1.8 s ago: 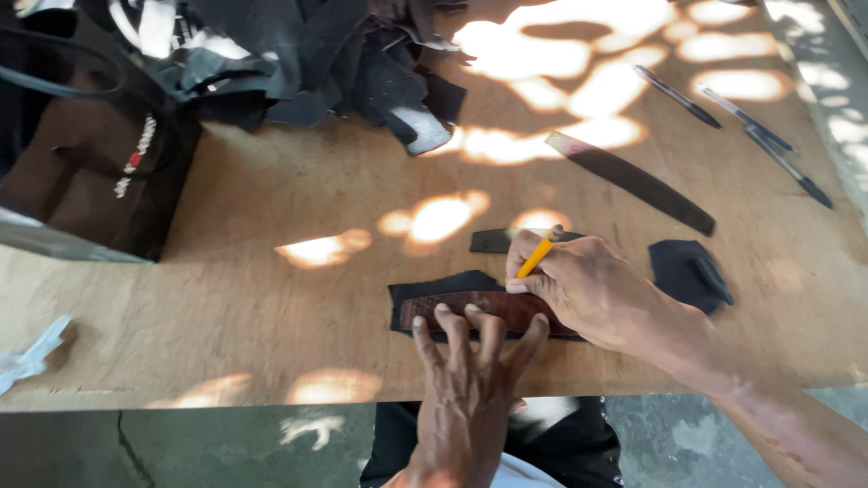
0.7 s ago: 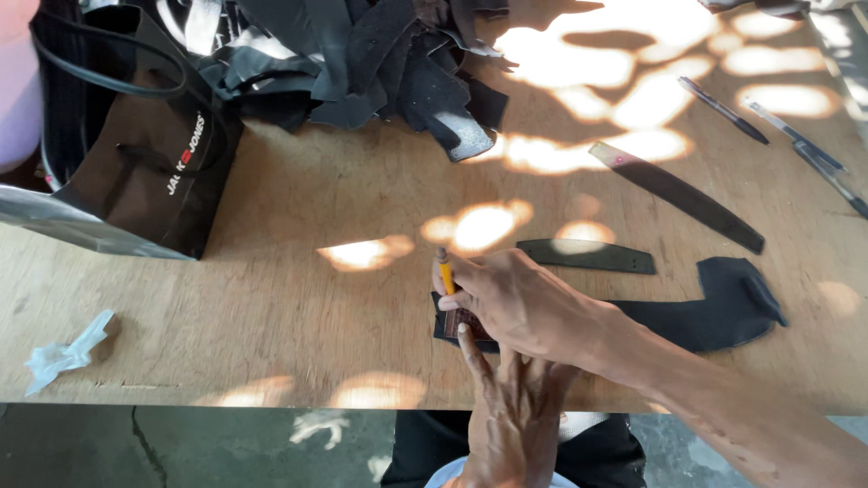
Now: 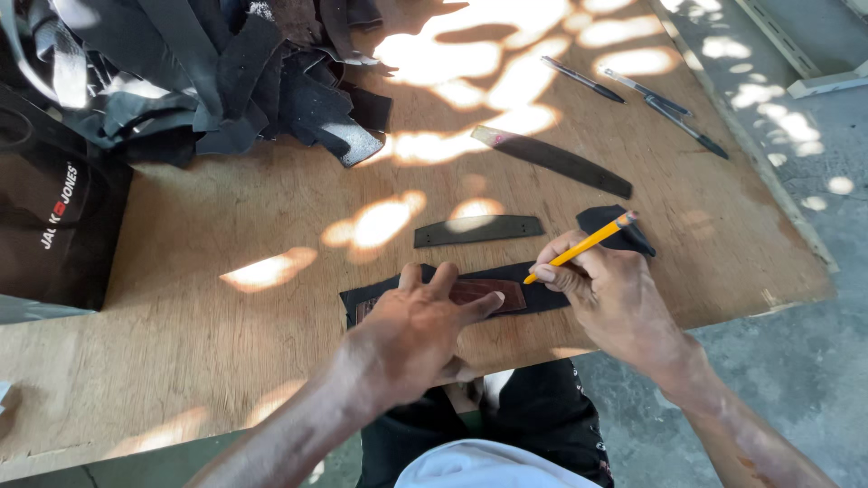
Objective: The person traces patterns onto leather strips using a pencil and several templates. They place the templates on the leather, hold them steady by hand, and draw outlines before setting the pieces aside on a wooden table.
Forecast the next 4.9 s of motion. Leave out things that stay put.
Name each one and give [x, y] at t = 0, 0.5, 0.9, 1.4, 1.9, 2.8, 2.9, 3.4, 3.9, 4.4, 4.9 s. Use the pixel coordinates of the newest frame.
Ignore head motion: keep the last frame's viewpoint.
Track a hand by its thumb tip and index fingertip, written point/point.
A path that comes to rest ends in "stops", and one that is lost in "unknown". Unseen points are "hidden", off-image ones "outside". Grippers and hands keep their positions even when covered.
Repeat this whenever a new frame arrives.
yellow pencil: [580, 248] [568, 260] [437, 328] [407, 322] [478, 300] [508, 289] [497, 290] [570, 272] [522, 287] [477, 306] [541, 234]
long black leather strip: [515, 272] [515, 272] [515, 272] [515, 272] [515, 272] [515, 272] [515, 272] [515, 272] [515, 272] [515, 272] [474, 292]
reddish-brown textured template: [461, 294] [472, 289] [437, 306] [432, 304] [429, 303] [437, 299] [438, 299] [434, 304] [438, 301] [428, 303] [474, 242]
left hand: [464, 387]/[489, 298] [446, 309]/[517, 284] [451, 290]/[487, 292] [426, 292]/[480, 295] [437, 285]/[475, 288] [444, 285]/[476, 283] [442, 281]/[476, 282] [392, 290]/[486, 275] [404, 282]/[492, 276] [437, 286]/[478, 277] [359, 324]/[352, 276]
right hand: [536, 270]/[546, 266] [536, 285]/[537, 279] [402, 348]/[390, 336] [378, 343]/[373, 332] [446, 324]/[436, 304] [465, 308]/[461, 296] [459, 311]/[456, 297] [538, 300]/[532, 290] [518, 309]/[512, 288] [452, 315]/[442, 298] [527, 266]/[534, 249]

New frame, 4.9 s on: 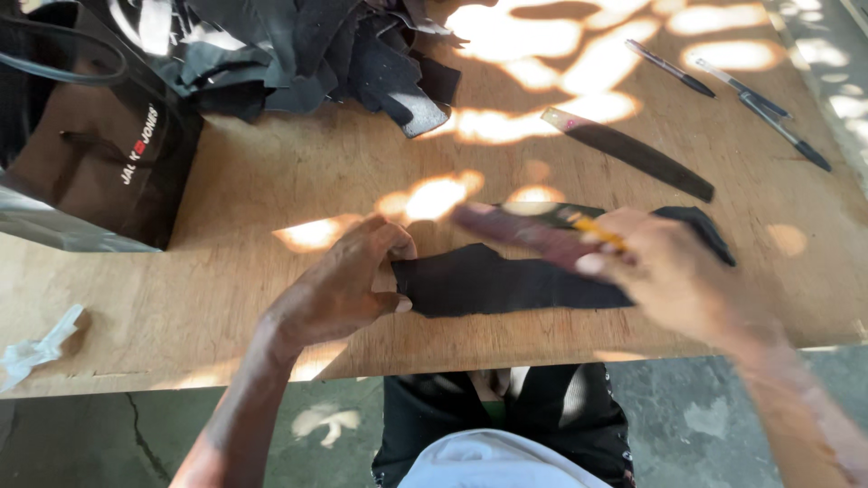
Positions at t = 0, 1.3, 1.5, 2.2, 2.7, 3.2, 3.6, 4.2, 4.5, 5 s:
yellow pencil: [602, 235] outside outside [670, 263] [790, 173] [600, 233] [597, 251] [605, 234] [612, 233] [607, 250]
long black leather strip: [542, 286] [580, 233] [605, 181] [467, 286] [466, 296] [484, 275] stops
reddish-brown textured template: [529, 236] [782, 147] [861, 81] [599, 257] [699, 208] [535, 285] [540, 290] [533, 294] [553, 315] [597, 341]
left hand: [408, 304]/[406, 257] [370, 229]/[384, 208] [363, 174]/[378, 142] [291, 253]/[306, 219] [618, 341]/[607, 282] [659, 379]/[629, 292] [618, 398]/[599, 317] [537, 324]/[528, 276] [553, 340]/[547, 304] [576, 357]/[577, 333]
right hand: [584, 266]/[592, 249] [795, 231]/[786, 194] [859, 176]/[864, 156] [654, 308]/[660, 275] [802, 204]/[781, 210] [592, 278]/[591, 269] [578, 272]/[581, 247] [603, 271]/[602, 234] [605, 268]/[627, 263] [608, 283]/[633, 265]

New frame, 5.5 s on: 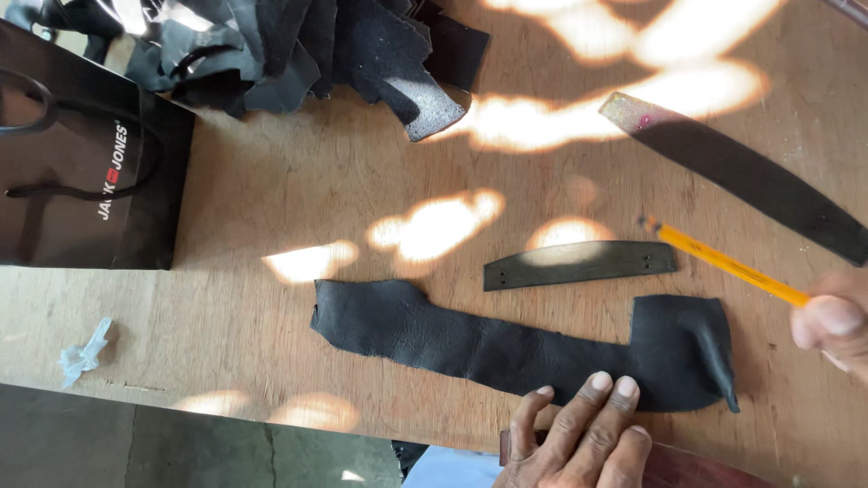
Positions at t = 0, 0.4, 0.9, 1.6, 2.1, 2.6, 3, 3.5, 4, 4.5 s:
yellow pencil: [746, 274] outside [803, 222] [762, 275] outside [583, 195] [660, 231] [635, 286] [634, 314] [771, 288]
reddish-brown textured template: [658, 465] [640, 406] [620, 336] [669, 365] [725, 193] [688, 175] stops
short dark olive template: [579, 263] [579, 263] [579, 263] [579, 263] [579, 263] [579, 263] [623, 345] [615, 364] [608, 375] [628, 372]
left hand: [633, 454]/[632, 438] outside [593, 417]/[567, 385] [581, 465]/[590, 455] [717, 468]/[752, 400] [666, 461]/[678, 397] outside/[759, 410] [713, 472]/[706, 448] [618, 453]/[603, 392] outside/[650, 410]
right hand: [755, 311]/[783, 323] [792, 299]/[828, 325] [740, 343]/[817, 313] [754, 370]/[834, 371] [838, 190]/outside [633, 268]/[654, 234] [653, 349]/[674, 317] [629, 350]/[695, 336] [640, 359]/[699, 351] [743, 395]/[793, 366]

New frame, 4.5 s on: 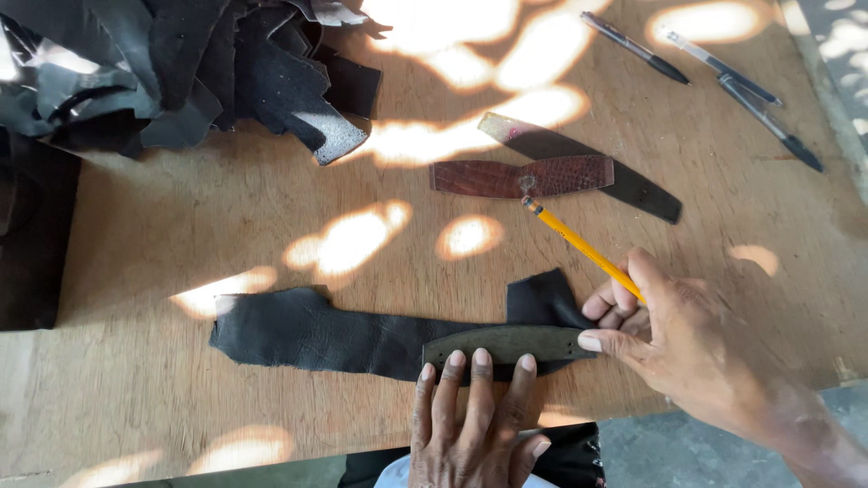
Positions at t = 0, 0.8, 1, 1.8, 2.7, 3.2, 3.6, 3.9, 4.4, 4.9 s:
yellow pencil: [591, 253] [593, 215] [582, 221] [570, 223] [584, 224] [584, 227] [571, 243] [583, 234] [584, 229] [753, 217]
short dark olive template: [510, 344] [514, 337] [510, 340] [538, 353] [518, 351] [516, 334] [501, 349] [500, 344] [509, 335] [526, 326]
left hand: [549, 434]/[527, 368] [574, 430]/[541, 356] [574, 414]/[538, 349] [557, 396]/[549, 335] [514, 383]/[516, 353] [575, 427]/[555, 360] [574, 426]/[551, 360] [581, 426]/[551, 358] [584, 427]/[543, 348] [583, 435]/[562, 349]
right hand: [591, 340]/[618, 309] [582, 302]/[616, 264] [583, 304]/[615, 282] [571, 306]/[615, 286] [576, 309]/[616, 285] [580, 305]/[593, 262] [580, 311]/[577, 266] [584, 296]/[571, 265] [589, 314]/[608, 264] [714, 166]/[698, 175]

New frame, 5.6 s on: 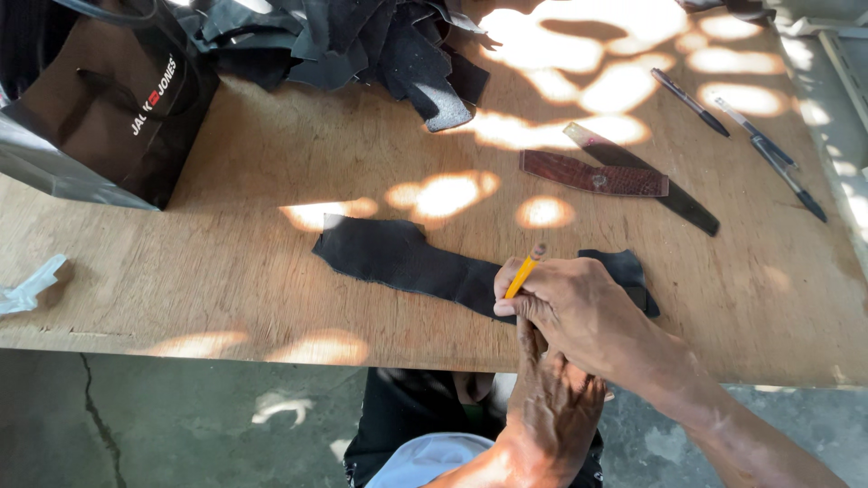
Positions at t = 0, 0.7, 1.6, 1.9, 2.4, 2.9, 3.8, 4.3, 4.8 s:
yellow pencil: [523, 274] [531, 241] [663, 258] [660, 254] [591, 267] [688, 230] [701, 281] [797, 288] [598, 326]
short dark olive template: [533, 305] [512, 299] [554, 310] [549, 312] [544, 313] [556, 307] [609, 291] [555, 302] [555, 297]
left hand: [598, 380]/[600, 332] [601, 388]/[618, 339] [588, 371]/[608, 313] [583, 368]/[612, 312] [586, 370]/[612, 315] [603, 396]/[608, 311] [553, 316]/[618, 300] [546, 279]/[617, 298] [597, 285]/[630, 299]
right hand: [508, 301]/[505, 292] [499, 279]/[498, 269] [622, 284]/[623, 280] [645, 286]/[639, 279] [585, 290]/[581, 290] [637, 267]/[635, 261] [653, 299]/[656, 293] [750, 310]/[737, 300] [541, 329]/[545, 317]

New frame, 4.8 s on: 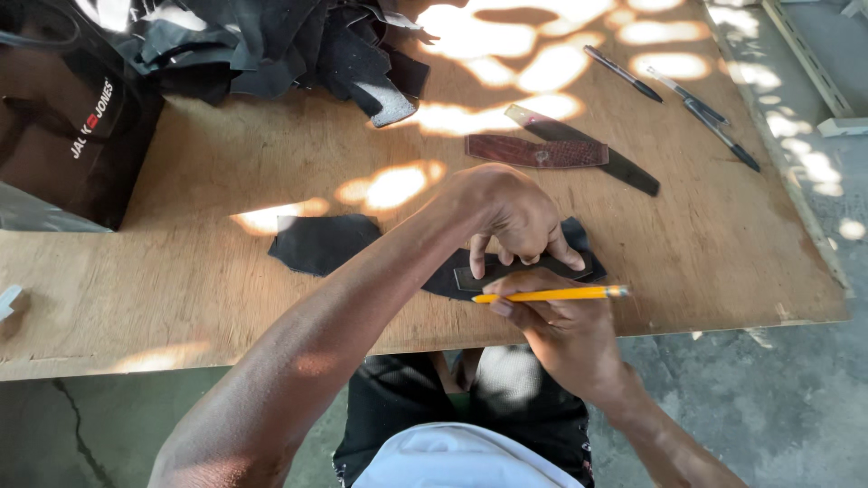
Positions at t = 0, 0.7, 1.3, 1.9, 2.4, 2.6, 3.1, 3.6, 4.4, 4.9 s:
yellow pencil: [549, 294] [616, 279] [651, 257] [558, 286] [478, 298] [563, 264] [584, 210] [554, 201] [562, 222] [567, 232]
long black leather strip: [442, 277] [442, 277] [442, 277] [442, 277] [442, 277] [442, 277] [445, 275] [449, 280] [429, 282] [421, 293]
short dark olive template: [513, 272] [507, 281] [515, 279] [505, 279] [535, 272] [503, 285] [533, 260] [529, 219] [545, 232] [548, 235]
left hand: [549, 256]/[584, 267] [496, 257]/[576, 265] [505, 256]/[578, 268] [560, 275]/[556, 263] [567, 259]/[546, 261] [523, 223]/[521, 226] [375, 305]/[380, 239] [377, 306]/[385, 227] [309, 268]/[308, 195] [454, 389]/[461, 387]
right hand: [498, 303]/[500, 291] [569, 296]/[563, 284] [614, 279]/[609, 265] [546, 302]/[550, 277] [443, 305]/[444, 291] [544, 264]/[542, 265] [560, 258]/[587, 245] [552, 254]/[566, 228] [559, 261]/[577, 248] [553, 280]/[585, 286]

